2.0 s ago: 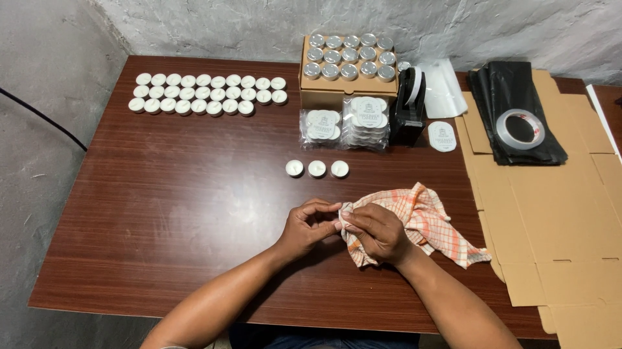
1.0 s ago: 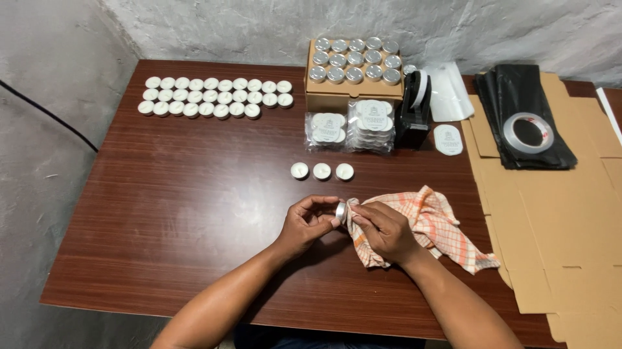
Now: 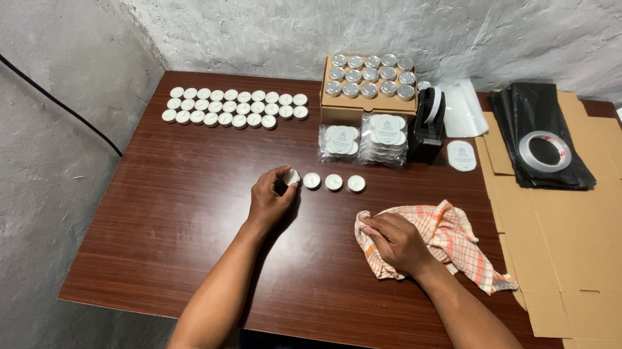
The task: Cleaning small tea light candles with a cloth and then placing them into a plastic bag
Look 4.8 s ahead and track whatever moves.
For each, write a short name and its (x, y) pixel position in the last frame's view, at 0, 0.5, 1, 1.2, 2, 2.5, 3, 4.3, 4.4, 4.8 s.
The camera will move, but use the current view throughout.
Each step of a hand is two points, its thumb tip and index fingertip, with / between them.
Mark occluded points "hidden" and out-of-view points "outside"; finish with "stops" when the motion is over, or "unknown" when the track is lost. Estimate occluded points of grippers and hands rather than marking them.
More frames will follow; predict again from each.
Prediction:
orange and white checked cloth: (440, 239) (442, 243) (449, 244) (453, 244) (464, 237) (477, 240) (447, 234) stops
small clear plastic bag: hidden hidden hidden hidden hidden hidden hidden (465, 118) (470, 128) (470, 157)
right hand: (364, 228)/(360, 221) (362, 227)/(358, 221) (363, 229)/(359, 222) (364, 229)/(359, 223) (392, 223)/(385, 221) (390, 224)/(390, 223) (453, 175)/(453, 182) (486, 140)/(487, 138) (492, 139)/(495, 137) (504, 151)/(504, 142)

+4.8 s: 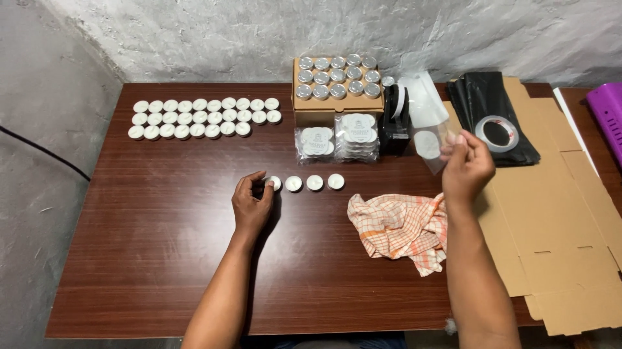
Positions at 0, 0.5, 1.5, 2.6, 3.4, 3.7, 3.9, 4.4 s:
small clear plastic bag: (434, 147) (362, 187) (315, 216) (309, 226) (309, 231) (303, 222) (297, 222) (294, 222)
left hand: (270, 184)/(264, 173) (273, 184)/(268, 174) (315, 209)/(313, 207) (300, 209)/(303, 203) (308, 215)/(308, 206) (292, 209)/(294, 203) (287, 207)/(288, 200) (287, 207)/(288, 201)
right hand: (462, 140)/(462, 132) (379, 179)/(374, 176) (336, 203)/(330, 197) (330, 212)/(328, 210) (329, 215)/(322, 200) (341, 202)/(337, 190) (352, 195)/(348, 191) (337, 198)/(341, 172)

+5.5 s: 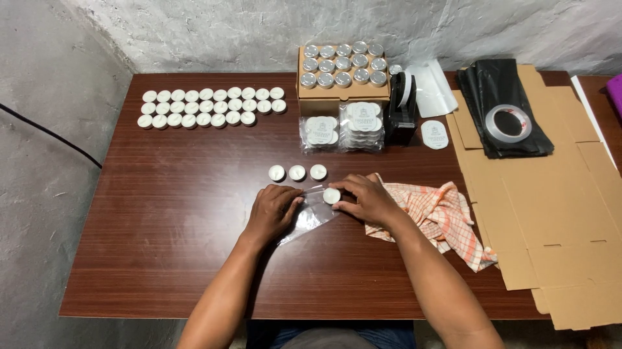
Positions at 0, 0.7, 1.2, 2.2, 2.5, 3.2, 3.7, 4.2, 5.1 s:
white tea light candle: (331, 196) (327, 204) (319, 213) (309, 217) (304, 218) stops
white tea light candle: (318, 172) (318, 172) (318, 172) (318, 172) (318, 172) (318, 172) (329, 190) (327, 201) (309, 203)
small clear plastic bag: (310, 214) (310, 215) (308, 215) (307, 214) (305, 213) (297, 212) (296, 212) (309, 215) (308, 217)
left hand: (302, 198)/(302, 192) (303, 200)/(304, 194) (303, 199)/(304, 194) (303, 199)/(304, 194) (298, 198)/(300, 192) (285, 197)/(287, 192) (289, 197)/(291, 191) (303, 202)/(304, 195) (303, 202)/(303, 194)
right hand: (335, 208)/(333, 187) (339, 211)/(337, 197) (340, 211)/(336, 206) (345, 230)/(330, 218) (343, 211)/(331, 200) (323, 186)/(322, 160) (332, 203)/(332, 184) (334, 210)/(330, 193) (331, 211)/(325, 206)

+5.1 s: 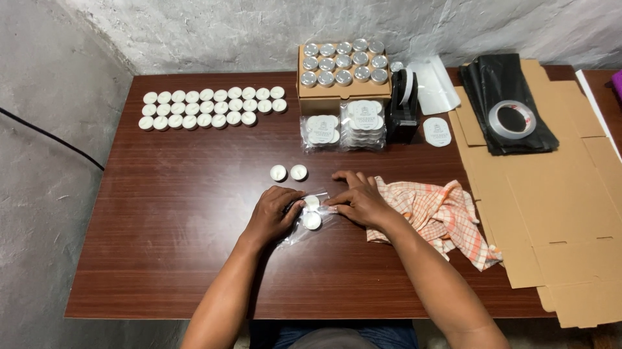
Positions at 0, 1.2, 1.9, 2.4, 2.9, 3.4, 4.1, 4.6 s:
white tea light candle: (312, 221) (312, 221) (266, 216) (267, 215) (289, 217) (296, 222) stops
white tea light candle: (311, 203) (303, 205) (260, 200) (260, 202) (281, 202) (293, 206) stops
white tea light candle: (298, 173) (298, 173) (298, 173) (299, 173) (317, 195) (319, 211) (313, 216) (311, 217)
small clear plastic bag: (310, 217) (308, 217) (268, 210) (269, 209) (290, 212) (299, 215) stops
left hand: (305, 202)/(305, 194) (299, 202)/(302, 195) (254, 196)/(257, 190) (256, 195)/(259, 189) (277, 197)/(280, 192) (290, 200)/(292, 194) (291, 200)/(292, 194) (294, 210)/(292, 190)
right hand: (333, 211)/(327, 206) (338, 198)/(328, 193) (326, 189)/(324, 174) (302, 186)/(303, 166) (320, 206)/(320, 187) (326, 220)/(321, 202) (331, 213)/(316, 191) (334, 217)/(316, 189)

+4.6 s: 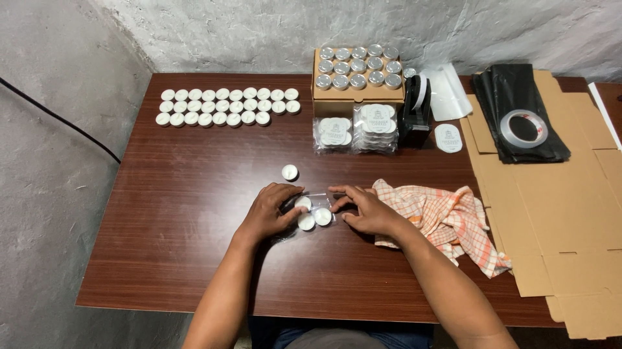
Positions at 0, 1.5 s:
white tea light candle: (306, 222) (294, 217)
left hand: (307, 209)/(305, 189) (308, 234)/(303, 197)

